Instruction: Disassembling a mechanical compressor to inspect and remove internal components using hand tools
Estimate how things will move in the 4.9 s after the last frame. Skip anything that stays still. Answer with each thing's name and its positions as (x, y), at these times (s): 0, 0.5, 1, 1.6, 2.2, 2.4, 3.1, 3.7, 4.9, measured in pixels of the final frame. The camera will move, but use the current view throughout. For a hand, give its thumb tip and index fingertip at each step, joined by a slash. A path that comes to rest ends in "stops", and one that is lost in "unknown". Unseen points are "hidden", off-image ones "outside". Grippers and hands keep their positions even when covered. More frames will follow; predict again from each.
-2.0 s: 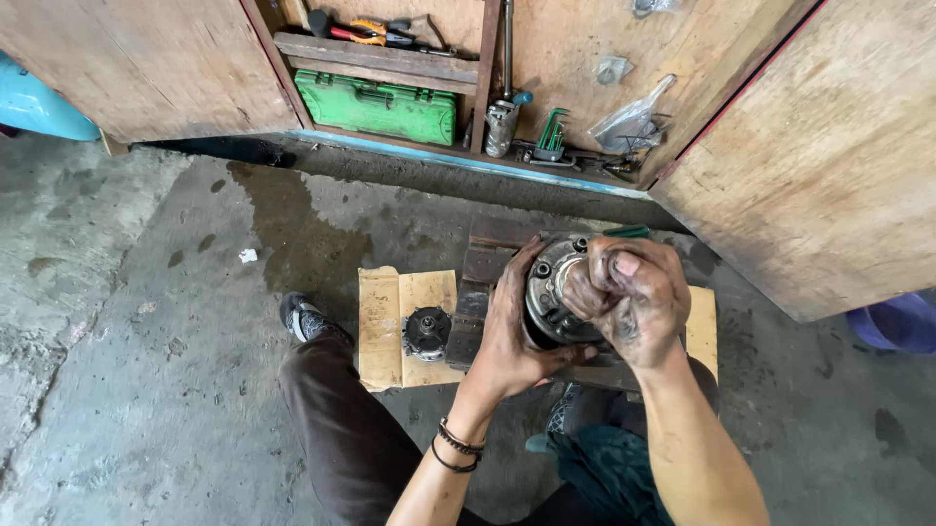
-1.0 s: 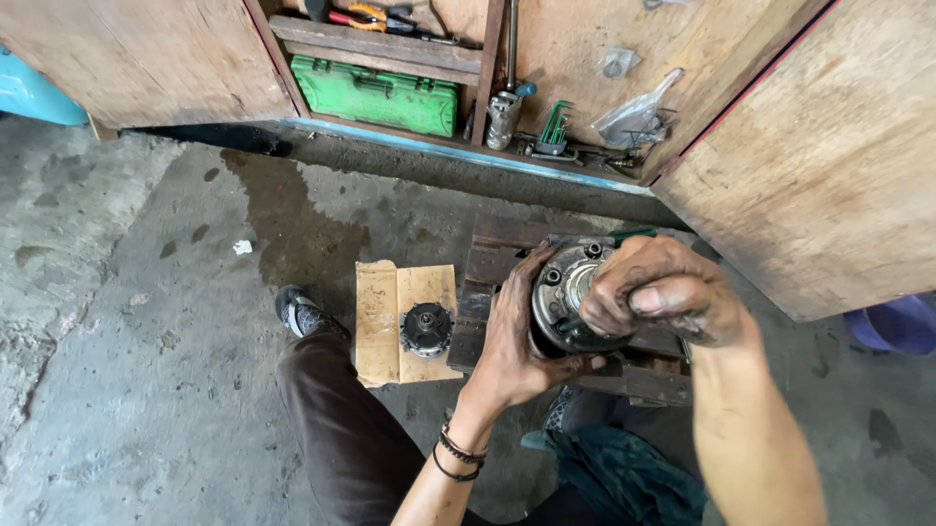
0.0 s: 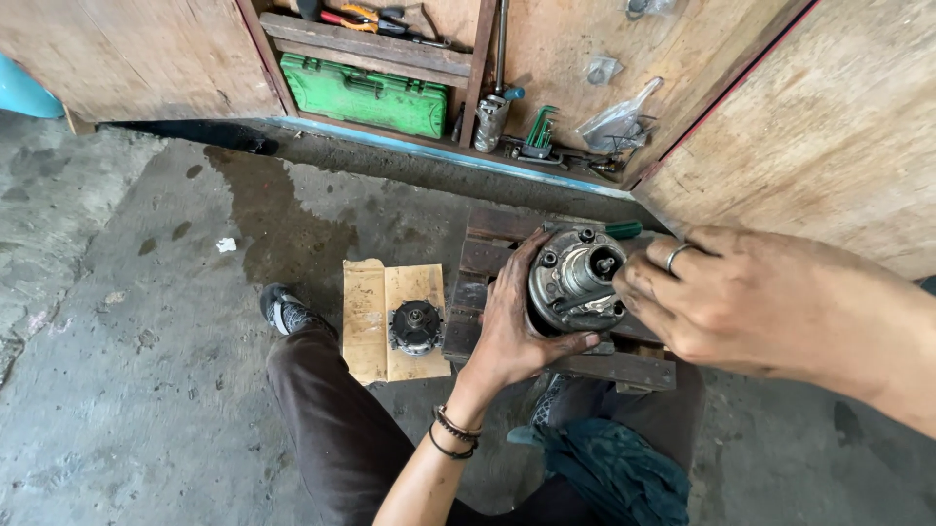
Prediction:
metal compressor: (579, 283) (590, 289) (602, 291) (611, 289) (674, 303) (674, 303) (674, 303) (674, 303) (612, 291)
long dark bolt: (588, 302) hidden hidden hidden hidden hidden (621, 303) (607, 307) (607, 307)
left hand: (594, 346)/(548, 239) (598, 305)/(599, 287) (609, 296)/(602, 272) (610, 296)/(602, 275) (663, 274)/(658, 251) (730, 300)/(755, 254) (670, 384)/(701, 356) (627, 397)/(678, 368) (531, 368)/(530, 249)
right hand: (692, 290)/(642, 281) (676, 263)/(634, 276) (671, 276)/(615, 270) (643, 259)/(687, 292) (705, 271)/(652, 247) (816, 292)/(797, 251) (666, 396)/(678, 386) (642, 397)/(654, 384) (551, 367)/(598, 299)

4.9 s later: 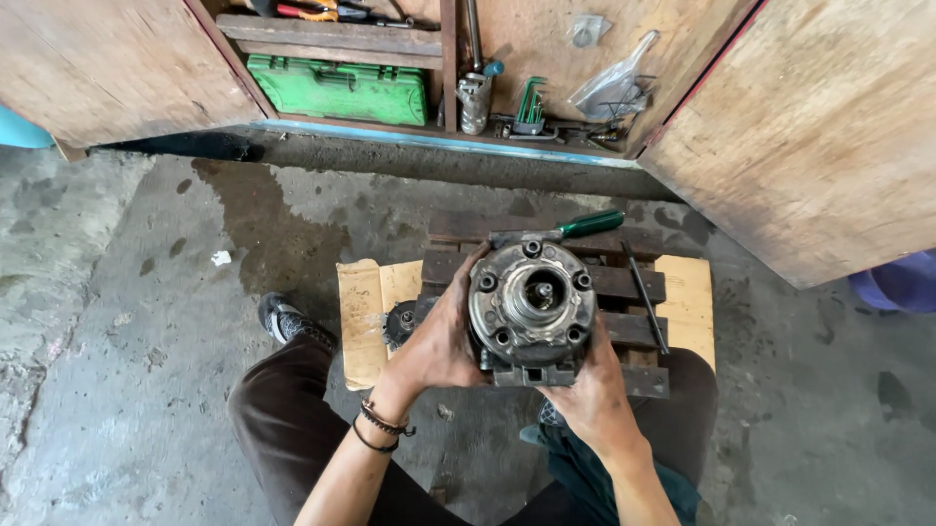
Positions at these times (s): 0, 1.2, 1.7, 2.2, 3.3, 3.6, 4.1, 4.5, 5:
metal compressor: (532, 307) (504, 317) (507, 321) (509, 321) (523, 291) (537, 282) (531, 259) (528, 248) (530, 246)
left hand: (498, 377)/(485, 249) (494, 398)/(480, 297) (497, 396)/(481, 298) (500, 398)/(482, 302) (532, 368)/(485, 235) (560, 357)/(496, 225) (561, 313)/(471, 186) (557, 288)/(498, 177) (559, 289)/(503, 179)
right hand: (522, 374)/(566, 297) (516, 382)/(550, 308) (515, 380)/(548, 304) (519, 384)/(553, 307) (538, 368)/(565, 294) (551, 361)/(573, 291) (553, 315)/(559, 242) (551, 293)/(554, 237) (559, 296)/(558, 234)

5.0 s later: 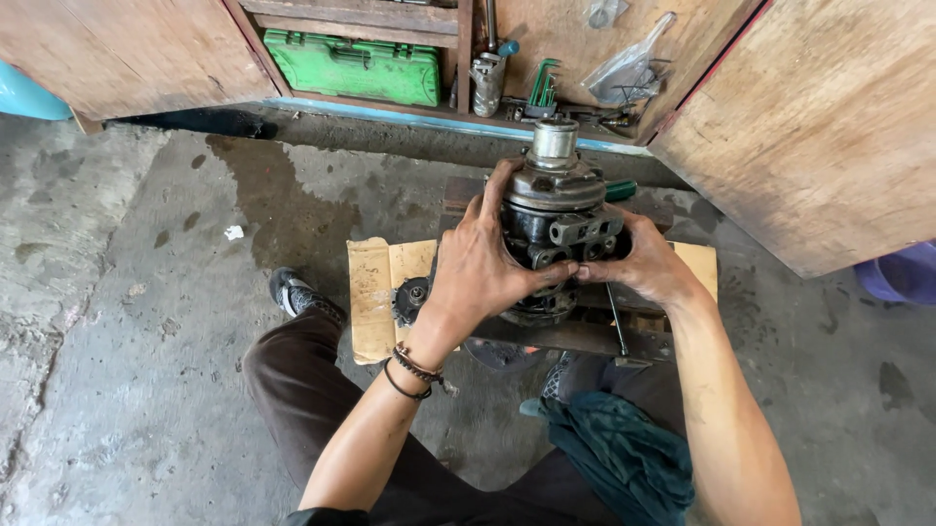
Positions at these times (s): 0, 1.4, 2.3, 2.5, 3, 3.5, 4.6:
metal compressor: (551, 224) (552, 220) (551, 249) (544, 277) (538, 293) (530, 309) (552, 317)
green-handled screwdriver: (619, 191) (619, 191) (619, 191) (619, 191) (619, 191) (619, 191) (680, 173)
left hand: (574, 272)/(521, 160) (569, 262)/(518, 156) (554, 316)/(509, 204) (545, 343)/(512, 236) (526, 374)/(512, 283) (526, 385)/(504, 306) (534, 398)/(506, 291)
right hand: (571, 282)/(571, 220) (564, 275)/(569, 214) (595, 282)/(600, 215) (585, 328)/(595, 249) (596, 357)/(597, 285) (660, 261)/(659, 226) (662, 219)/(658, 188)

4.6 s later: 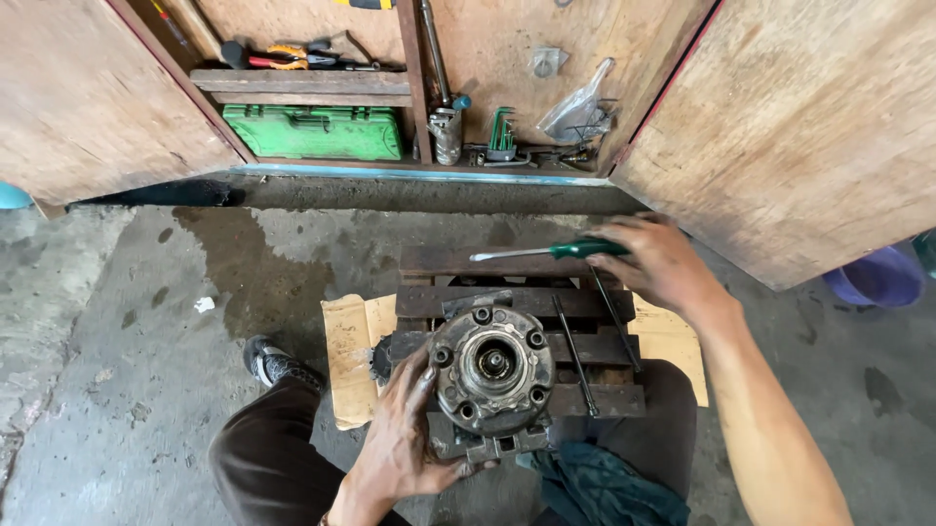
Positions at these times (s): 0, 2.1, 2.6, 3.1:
metal compressor: (491, 374) (460, 359) (461, 364) (456, 367)
left hand: (482, 458)/(442, 354) (458, 434)/(403, 333) (453, 446)/(403, 337) (447, 441)/(405, 336)

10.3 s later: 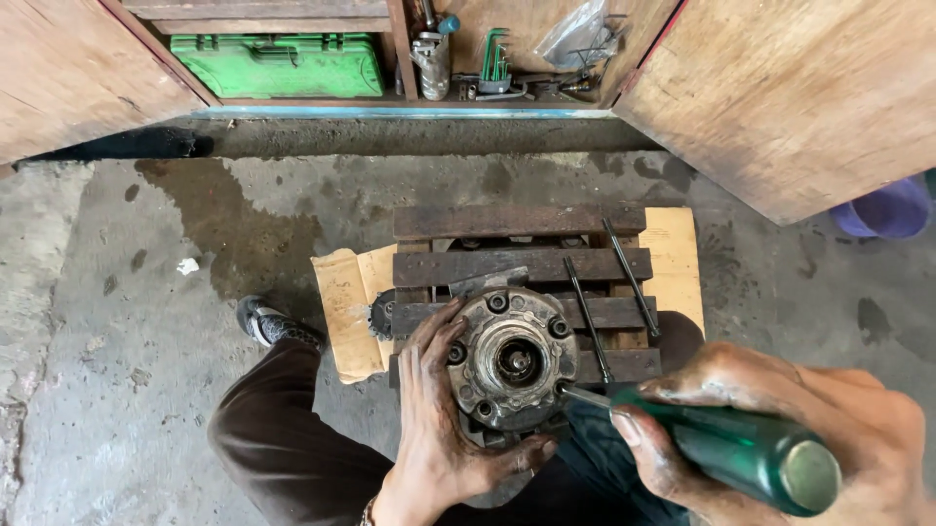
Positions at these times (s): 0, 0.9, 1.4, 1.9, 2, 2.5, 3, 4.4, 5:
metal compressor: (509, 358) (514, 360) (523, 352) (510, 350) (516, 352) (510, 355) (523, 336) (520, 321) (531, 337)
green-handled screwdriver: (673, 427) hidden hidden (832, 332) (768, 307) (634, 278) (623, 280) (606, 277) (606, 277)
long dark bolt: (630, 276) (630, 276) (630, 276) (630, 276) (630, 276) (630, 276) (630, 276) (652, 252) (694, 289)
left hand: (549, 441)/(466, 320) (551, 444)/(472, 317) (549, 434)/(474, 294) (532, 425)/(488, 287) (537, 428)/(489, 288) (512, 442)/(451, 329) (529, 416)/(492, 317) (522, 418)/(474, 300) (482, 444)/(418, 329)

